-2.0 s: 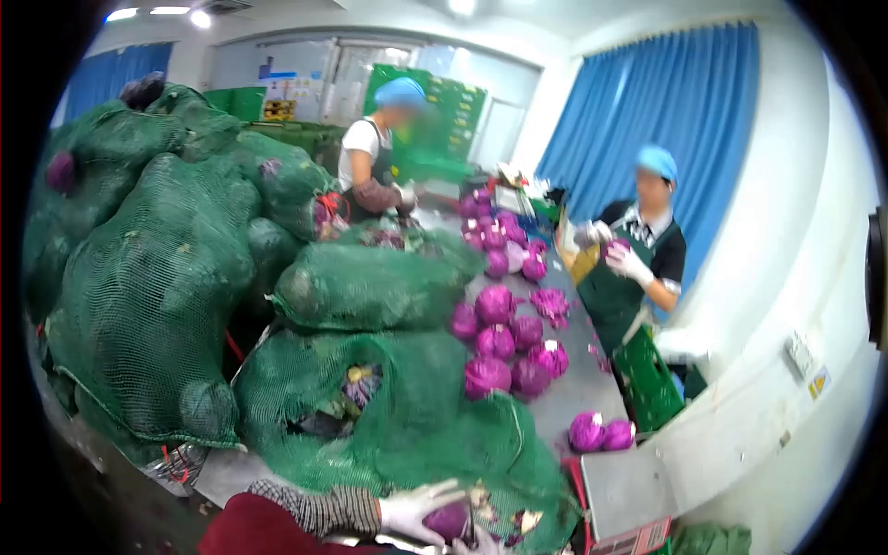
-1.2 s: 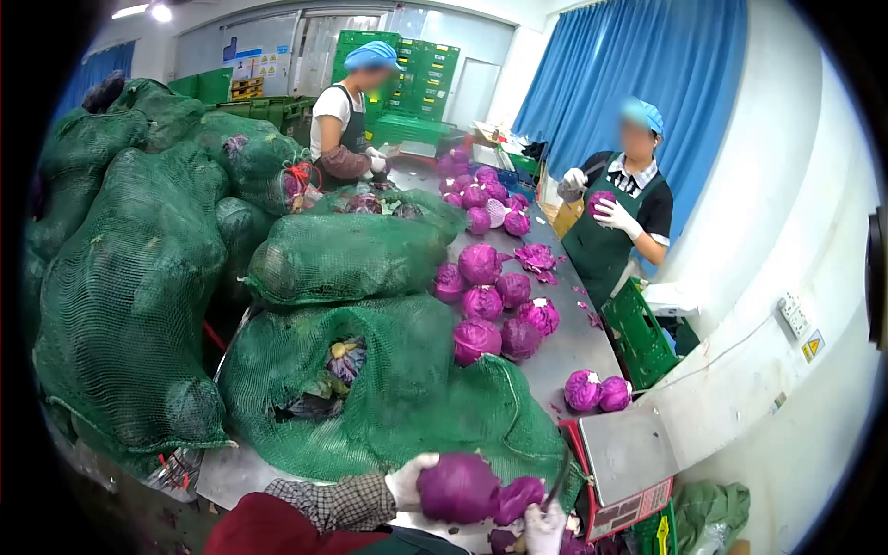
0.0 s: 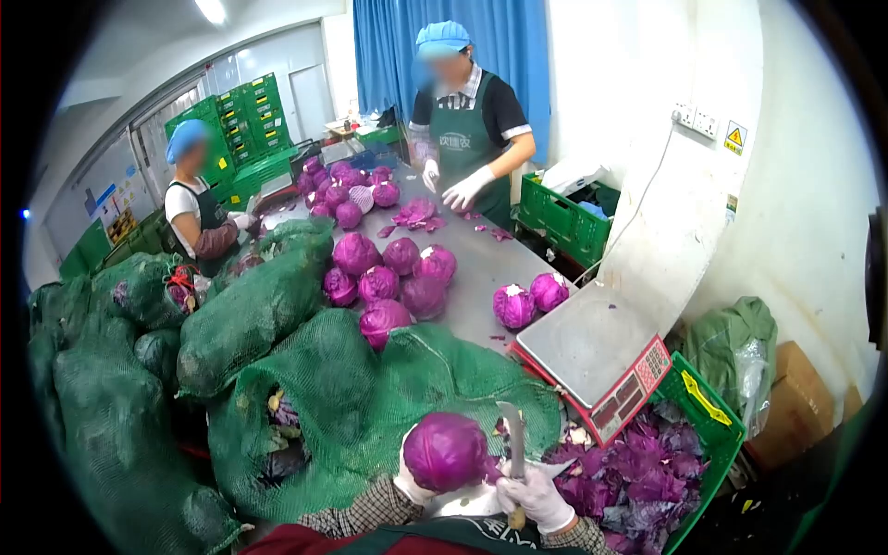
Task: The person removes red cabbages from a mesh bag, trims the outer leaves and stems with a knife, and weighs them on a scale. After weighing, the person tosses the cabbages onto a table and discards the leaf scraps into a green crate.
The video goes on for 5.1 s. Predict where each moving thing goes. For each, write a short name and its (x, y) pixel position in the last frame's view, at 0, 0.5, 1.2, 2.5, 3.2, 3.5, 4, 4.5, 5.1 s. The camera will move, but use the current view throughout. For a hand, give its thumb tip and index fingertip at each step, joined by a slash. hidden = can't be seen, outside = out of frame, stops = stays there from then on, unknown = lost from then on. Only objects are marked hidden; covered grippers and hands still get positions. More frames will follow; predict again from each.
trimmed red cabbage: (445, 451) (382, 274) hidden hidden hidden hidden hidden hidden hidden
red cabbage with white stem: hidden hidden hidden hidden hidden (347, 402) (355, 438) (375, 460) (391, 483)
dark leafy red cabbage: hidden hidden hidden hidden hidden hidden (347, 409) (357, 425) (376, 441)
knife with wooden handle: (516, 461) (594, 448) (522, 468) (509, 478) (507, 471) (511, 470) (512, 469) (510, 468) (476, 487)
green mesh bag: (368, 413) (368, 413) (368, 413) (374, 408) (378, 410) (391, 399) (383, 410) (373, 405) (375, 414)
left hand: (430, 430)/(466, 426) (351, 271)/(380, 267) (390, 367)/(405, 370) (361, 413)/(358, 397) (335, 345)/(335, 335) (344, 334)/(342, 325) (346, 361)/(347, 351) (351, 369)/(359, 362) (367, 472)/(345, 445)
right hand: (499, 483)/(500, 483) (574, 465)/(582, 446) (504, 483)/(499, 480) (497, 502)/(491, 499) (495, 493)/(491, 491) (495, 490)/(492, 489) (498, 492)/(495, 486) (497, 486)/(493, 483) (463, 492)/(452, 480)

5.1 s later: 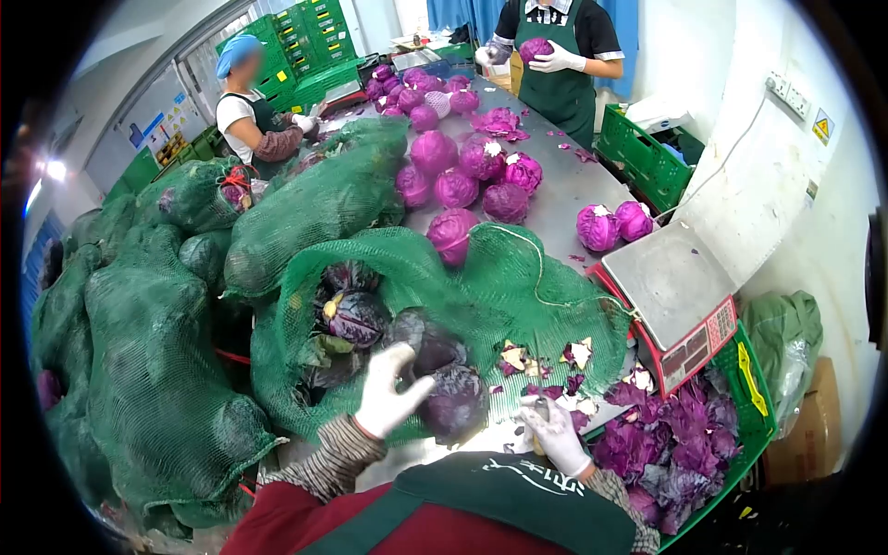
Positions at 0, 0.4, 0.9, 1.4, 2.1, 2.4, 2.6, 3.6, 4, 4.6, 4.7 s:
red cabbage with white stem: (454, 401) (482, 405) (580, 405) (583, 401) (592, 402) (590, 404) (589, 403) (555, 415) (558, 418) (543, 417) (547, 409)
knife with wooden handle: (540, 416) (539, 410) (612, 439) (585, 440) (603, 420) (599, 417) (601, 430) (586, 422) (580, 418) (596, 416) (615, 404)
left hand: (429, 387)/(409, 353) (481, 428)/(453, 379) (575, 441)/(583, 368) (577, 437)/(583, 367) (589, 432)/(589, 365) (592, 432)/(591, 365) (586, 436)/(588, 374) (556, 440)/(557, 383) (558, 444)/(561, 388) (538, 441)/(539, 385) (531, 428)/(529, 368)
right hand: (526, 420)/(516, 405) (523, 413)/(517, 397) (587, 452)/(592, 438) (575, 461)/(578, 454) (594, 426)/(591, 432) (590, 423)/(591, 425) (597, 438)/(593, 437) (648, 435)/(655, 420) (571, 436)/(583, 412) (597, 412)/(588, 423) (607, 414)/(602, 406)

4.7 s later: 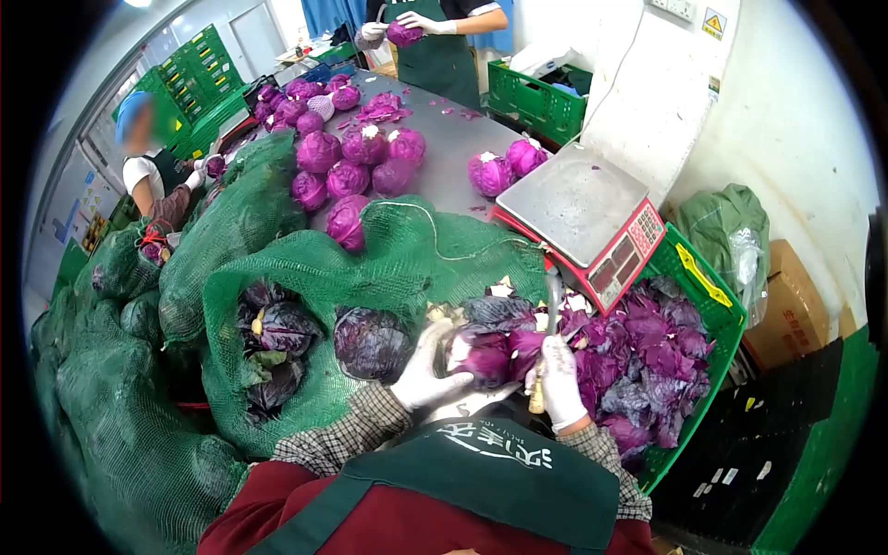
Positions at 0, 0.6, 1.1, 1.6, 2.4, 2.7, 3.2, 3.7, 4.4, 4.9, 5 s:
red cabbage with white stem: (477, 357) (496, 360) (505, 364) (501, 346) (514, 337) (513, 337) (489, 352) (476, 368) (496, 355) (472, 348) (477, 343)
knife with wooden handle: (549, 333) (680, 323) (589, 346) (532, 342) (542, 334) (546, 326) (548, 339) (684, 328) (514, 351) (621, 333) (561, 348)
left hand: (468, 380)/(448, 323) (509, 377)/(473, 311) (510, 387)/(490, 311) (470, 339)/(485, 364) (526, 365)/(502, 296) (528, 363)/(499, 298) (496, 368)/(471, 322) (477, 382)/(471, 331) (511, 389)/(494, 320) (441, 325)/(477, 320) (446, 316)/(489, 323)
right hand: (545, 346)/(537, 339) (657, 335)/(687, 314) (593, 341)/(592, 341) (518, 364)/(529, 333) (530, 344)/(544, 316) (539, 338)/(542, 315) (536, 371)/(544, 343) (674, 331)/(702, 313) (523, 366)/(525, 351) (603, 343)/(609, 327) (552, 360)/(559, 335)

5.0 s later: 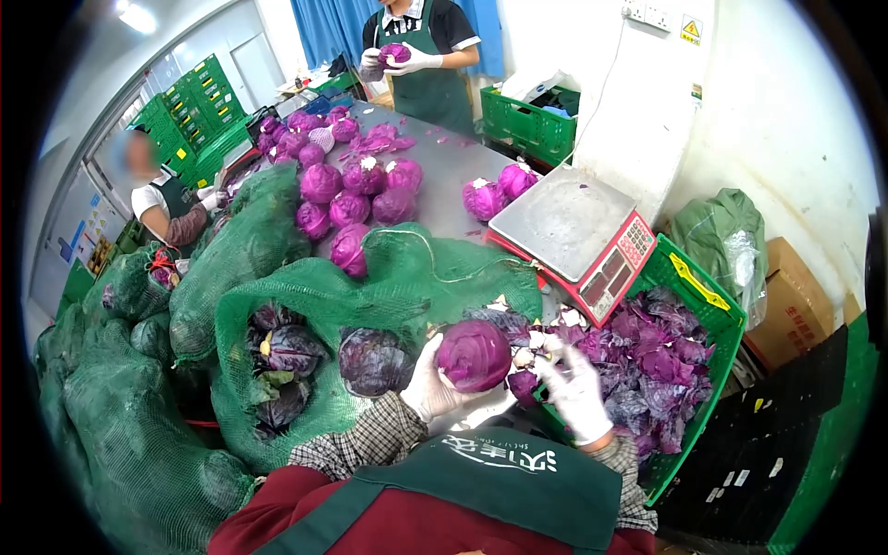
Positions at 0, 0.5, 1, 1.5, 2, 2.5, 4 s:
red cabbage with white stem: (472, 357) (492, 358) (503, 354) (509, 352) (481, 370) (463, 373) (469, 368)
knife with wooden handle: (552, 358) (528, 352) (528, 350) (524, 336) (528, 346) (668, 329) (540, 374)
left hand: (441, 332)/(483, 338) (470, 385)/(448, 338) (519, 381)/(491, 324) (526, 377)/(497, 324) (489, 387)/(463, 344) (442, 368)/(462, 345) (439, 346)/(475, 335)
right hand: (544, 370)/(550, 346) (513, 376)/(524, 341) (521, 376)/(531, 345) (532, 361)/(532, 347) (527, 389)/(532, 357) (661, 335)/(668, 331) (509, 394)/(524, 354)

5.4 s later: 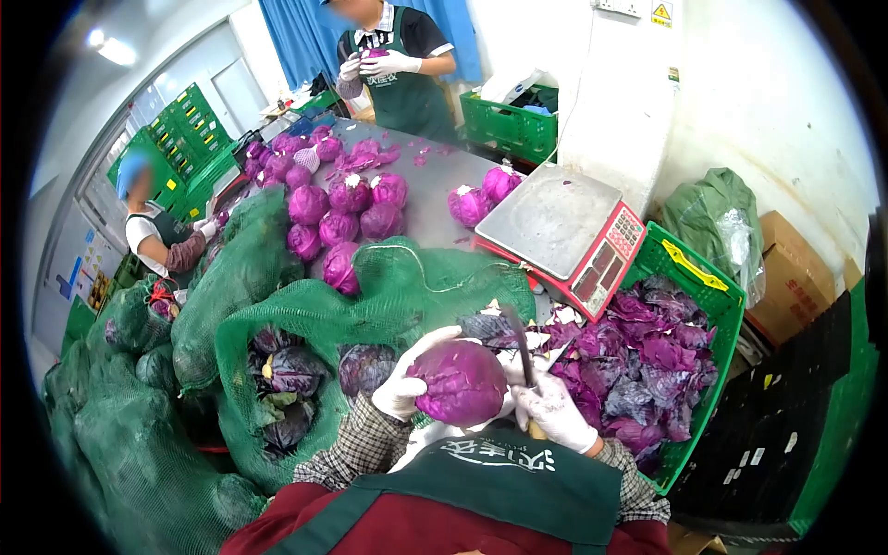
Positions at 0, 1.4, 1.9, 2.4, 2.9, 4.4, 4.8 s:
red cabbage with white stem: (458, 382) (449, 369) (480, 364) (508, 351) (543, 229) (548, 208) (549, 247)
knife with wooden handle: (526, 368) (672, 325) (512, 363) (544, 346) (578, 400) (575, 406) (590, 386)
left hand: (423, 389)/(460, 332) (444, 359)/(494, 363) (459, 359)/(504, 385) (510, 384)/(495, 318) (551, 246)/(527, 201) (556, 210)/(522, 172) (561, 269)/(539, 220)
right hand: (514, 394)/(503, 380) (671, 311)/(664, 304) (494, 384)/(501, 351) (528, 364)/(535, 336) (565, 418)/(565, 401) (561, 423)/(555, 413) (566, 423)/(571, 395)

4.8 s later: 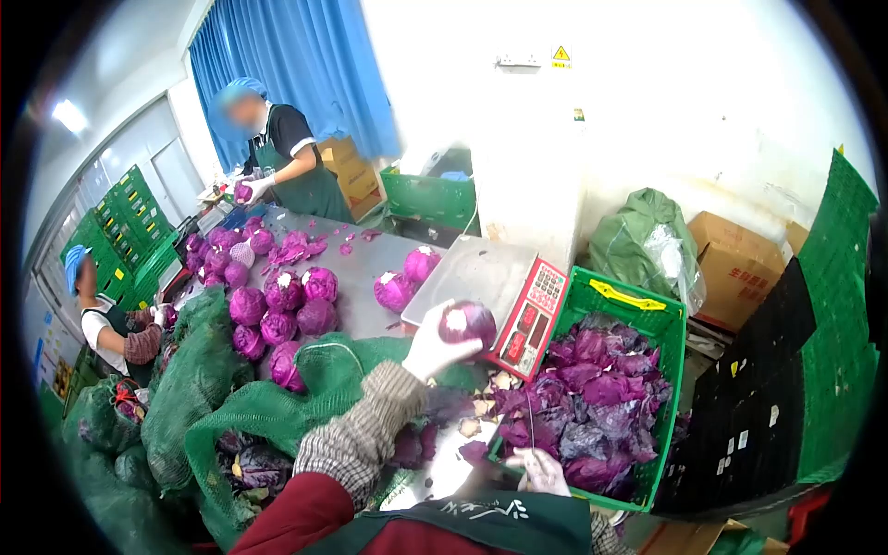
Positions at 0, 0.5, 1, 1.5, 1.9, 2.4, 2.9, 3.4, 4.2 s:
red cabbage with white stem: (466, 327) (440, 449) (441, 447) (432, 456) (423, 460) (436, 455) (432, 448) (449, 452) (433, 446)
knife with wooden handle: (533, 441) (464, 441) (460, 439) (486, 409) (585, 381) (465, 448) (550, 409) (475, 446) (483, 438)
left hand: (480, 346)/(454, 303) (460, 471)/(429, 426) (460, 466)/(432, 423) (447, 482)/(421, 440) (431, 483)/(409, 440) (444, 476)/(434, 435) (433, 461)/(430, 430) (459, 473)/(435, 430) (432, 453)/(432, 430)
right hand: (518, 478)/(516, 453) (469, 459)/(469, 427) (462, 457)/(465, 426) (493, 442)/(487, 419) (569, 389)/(592, 366) (459, 463)/(455, 446) (543, 430)/(546, 423) (457, 460)/(459, 447) (465, 450)/(470, 435)

